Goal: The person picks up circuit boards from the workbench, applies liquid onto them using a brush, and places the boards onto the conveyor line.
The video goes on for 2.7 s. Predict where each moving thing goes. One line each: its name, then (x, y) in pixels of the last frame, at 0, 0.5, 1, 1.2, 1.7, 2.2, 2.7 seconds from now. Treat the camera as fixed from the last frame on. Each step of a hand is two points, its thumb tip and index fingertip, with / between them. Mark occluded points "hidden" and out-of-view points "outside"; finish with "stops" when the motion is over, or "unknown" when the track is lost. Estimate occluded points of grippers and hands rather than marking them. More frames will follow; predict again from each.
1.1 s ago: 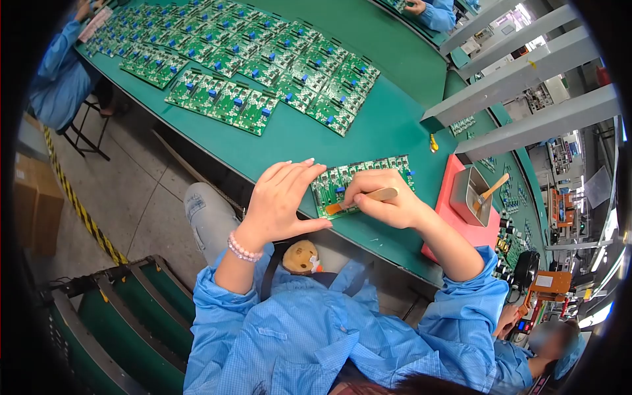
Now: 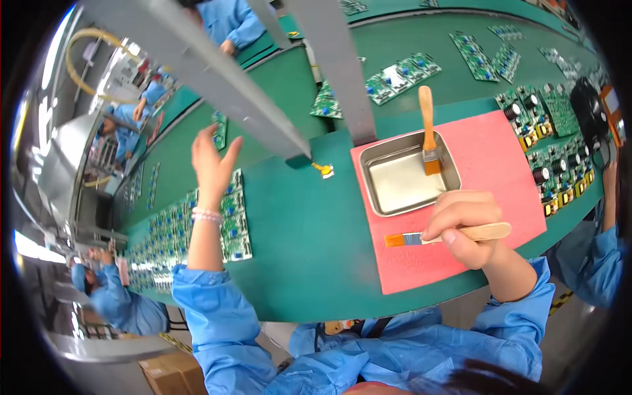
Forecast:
wooden-handled brush: (449, 235) (468, 197) (454, 198) (452, 196) (449, 186) (416, 180) (396, 162)
green circuit board panel: (328, 99) (347, 73) (217, 133) (168, 204) (289, 255) (290, 260) (297, 272)
left hand: (235, 144)/(215, 129) (316, 120)/(308, 97) (187, 139)/(193, 136) (133, 188)/(141, 181) (294, 203)/(302, 197) (287, 299)/(264, 262) (280, 318)/(252, 283)
right hand: (443, 237)/(428, 237) (461, 196)/(445, 199) (455, 189)/(438, 198) (453, 188)/(438, 196) (450, 177)/(441, 182) (417, 181)/(416, 176) (398, 167)/(385, 162)

